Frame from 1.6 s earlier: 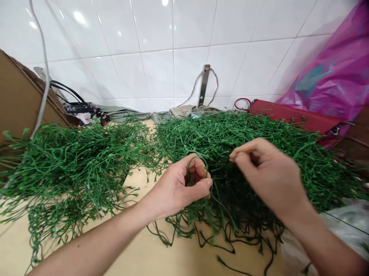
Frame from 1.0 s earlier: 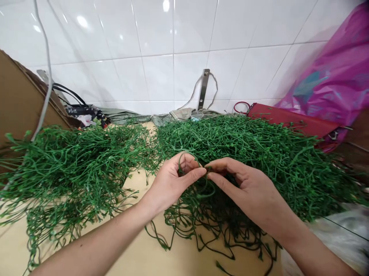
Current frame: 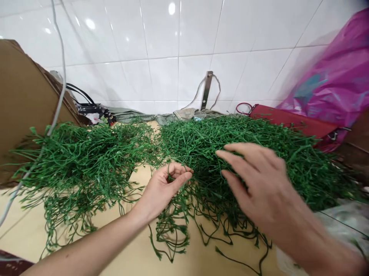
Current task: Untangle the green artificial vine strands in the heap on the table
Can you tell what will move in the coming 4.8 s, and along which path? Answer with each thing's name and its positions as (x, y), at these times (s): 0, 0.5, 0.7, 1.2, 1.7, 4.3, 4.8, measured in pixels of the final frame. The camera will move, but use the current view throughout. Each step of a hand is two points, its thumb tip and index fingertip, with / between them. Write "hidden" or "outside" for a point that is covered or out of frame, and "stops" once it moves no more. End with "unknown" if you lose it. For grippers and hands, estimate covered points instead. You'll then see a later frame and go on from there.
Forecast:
green artificial vine sprig: (175, 207) (183, 214) (184, 216) (186, 220) (186, 213) (184, 200) (184, 213)
left hand: (193, 173)/(186, 179) (199, 187)/(192, 189) (198, 192)/(193, 190) (199, 193)/(195, 195) (194, 187)/(191, 190) (176, 164)/(178, 168) (191, 175)/(189, 175)
right hand: (227, 169)/(216, 154) (203, 187)/(195, 192) (205, 185)/(199, 195) (205, 191)/(200, 197) (212, 177)/(206, 165) (196, 195)/(179, 195) (224, 172)/(212, 163)

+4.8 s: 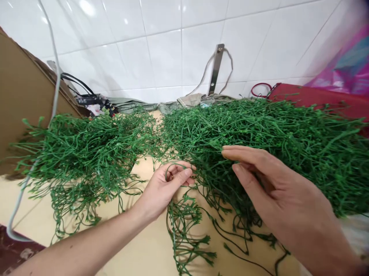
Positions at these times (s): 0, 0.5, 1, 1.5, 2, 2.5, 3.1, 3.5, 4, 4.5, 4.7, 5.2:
green artificial vine sprig: (184, 211) (186, 211) (190, 213) (192, 203) (196, 196) (185, 210) (183, 196) (224, 182) (186, 195) (187, 197) (189, 197) (179, 196)
left hand: (193, 169)/(191, 168) (191, 172)/(192, 171) (182, 178)/(191, 181) (184, 176)/(191, 165) (199, 186)/(192, 153) (194, 178)/(194, 191) (181, 158)/(192, 149) (206, 196)/(200, 174) (205, 173)/(197, 171) (201, 176)/(194, 188) (203, 177)/(195, 191) (193, 173)/(184, 184)
right hand: (234, 166)/(218, 155) (209, 180)/(198, 181) (231, 160)/(222, 155) (208, 175)/(201, 176) (230, 174)/(215, 171) (258, 156)/(243, 148) (182, 211)/(183, 213) (216, 170)/(219, 185) (232, 165)/(221, 156) (216, 173)/(207, 174) (223, 171)/(212, 174) (283, 150)/(267, 144)

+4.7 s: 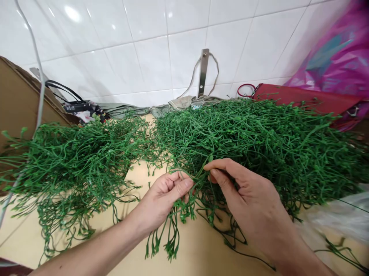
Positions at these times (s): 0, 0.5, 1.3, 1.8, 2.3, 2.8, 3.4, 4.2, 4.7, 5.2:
green artificial vine sprig: (183, 199) (173, 199) (186, 201) (179, 201) (191, 199) (199, 199) (197, 200) (188, 194) (196, 195) (194, 196)
left hand: (195, 178)/(189, 192) (185, 174)/(178, 187) (193, 179)/(188, 189) (187, 176)/(181, 184) (202, 188)/(190, 186) (196, 185)/(193, 193) (200, 186)/(192, 202) (187, 180)/(181, 198) (192, 183)/(186, 200) (190, 182)/(187, 196)
right hand: (214, 171)/(204, 174) (266, 146)/(252, 142) (206, 179)/(201, 189) (257, 151)/(250, 145) (198, 179)/(197, 186) (202, 189)/(200, 189) (210, 177)/(206, 186) (214, 164)/(204, 166) (200, 178)/(196, 183) (198, 181)/(196, 188)

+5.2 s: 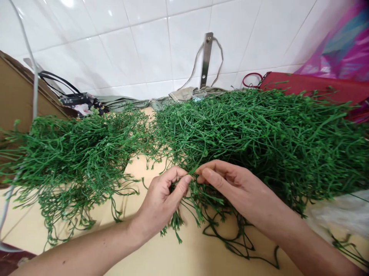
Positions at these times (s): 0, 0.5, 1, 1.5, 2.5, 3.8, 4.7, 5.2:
green artificial vine sprig: (193, 190) (191, 187) (193, 185) (194, 182) (185, 179) (174, 183) (178, 185) (173, 181)
left hand: (189, 176)/(186, 190) (188, 174)/(187, 180) (194, 179)/(193, 180) (195, 179)/(193, 181) (190, 173)/(186, 173) (180, 166)/(171, 174) (189, 170)/(185, 182) (175, 158)/(177, 165)
right hand: (198, 175)/(196, 183) (202, 178)/(197, 185) (199, 180)/(198, 191) (205, 170)/(198, 182) (197, 173)/(190, 167) (197, 172)/(190, 182) (192, 193)/(195, 211) (204, 183)/(190, 179)

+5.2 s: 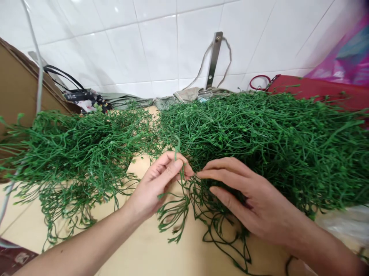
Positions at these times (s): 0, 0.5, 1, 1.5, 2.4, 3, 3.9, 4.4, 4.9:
green artificial vine sprig: (180, 184) (159, 177) (176, 197) (185, 197) (227, 17) (274, 69) (274, 76) (275, 81) (281, 74)
left hand: (183, 160)/(185, 168) (157, 144)/(169, 151) (182, 165)/(200, 185) (191, 168)/(206, 190) outside (273, 81)/(262, 89) (257, 96)/(243, 105) (241, 89)/(233, 95) (243, 94)/(235, 101)

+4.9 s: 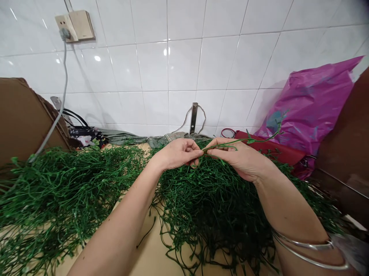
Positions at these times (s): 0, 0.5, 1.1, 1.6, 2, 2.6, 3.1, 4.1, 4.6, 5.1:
green artificial vine sprig: (222, 146) (228, 147) (234, 134) (215, 151) (214, 152) (210, 151) (209, 151) (185, 189) (184, 257) (177, 222)
left hand: (205, 153)/(201, 157) (205, 156)/(202, 159) (215, 147)/(210, 152) (204, 154)/(203, 155) (204, 154)/(203, 157) (205, 155)/(202, 158) (205, 156)/(202, 160) (185, 201)/(177, 211) (183, 263)/(174, 267) (182, 222)/(175, 226)
right hand: (206, 151)/(207, 154) (209, 150)/(206, 151) (224, 148)/(223, 149) (208, 143)/(209, 155) (206, 158)/(207, 157) (203, 159)/(206, 157) (202, 158)/(205, 158) (184, 199)/(188, 209) (181, 265)/outside (189, 248)/(187, 259)

